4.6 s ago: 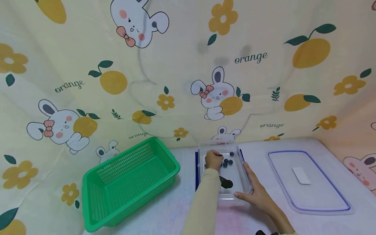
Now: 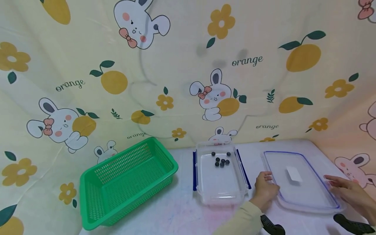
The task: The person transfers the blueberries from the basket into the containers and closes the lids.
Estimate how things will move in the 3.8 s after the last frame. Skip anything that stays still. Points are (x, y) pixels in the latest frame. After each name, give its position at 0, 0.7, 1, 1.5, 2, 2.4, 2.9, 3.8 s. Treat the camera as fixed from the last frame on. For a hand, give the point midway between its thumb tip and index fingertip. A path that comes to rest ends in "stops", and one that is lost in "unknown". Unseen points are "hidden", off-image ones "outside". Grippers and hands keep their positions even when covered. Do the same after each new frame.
clear lid with blue seal: (300, 180) (292, 166) (281, 161) (258, 158) (233, 160) (225, 155) (221, 145) (223, 161)
left hand: (279, 182) (268, 171) (257, 165) (233, 160) (210, 160) (204, 156) (199, 150) (201, 154)

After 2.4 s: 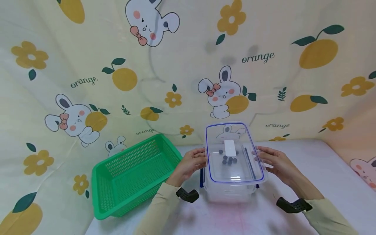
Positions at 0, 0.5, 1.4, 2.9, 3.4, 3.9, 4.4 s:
clear lid with blue seal: (233, 153) (229, 143) (230, 159) (227, 163) (227, 163) (232, 162) (231, 162)
left hand: (211, 154) (207, 148) (208, 152) (206, 155) (206, 164) (211, 164) (213, 162)
right hand: (259, 150) (259, 146) (254, 155) (252, 157) (253, 164) (257, 161) (254, 160)

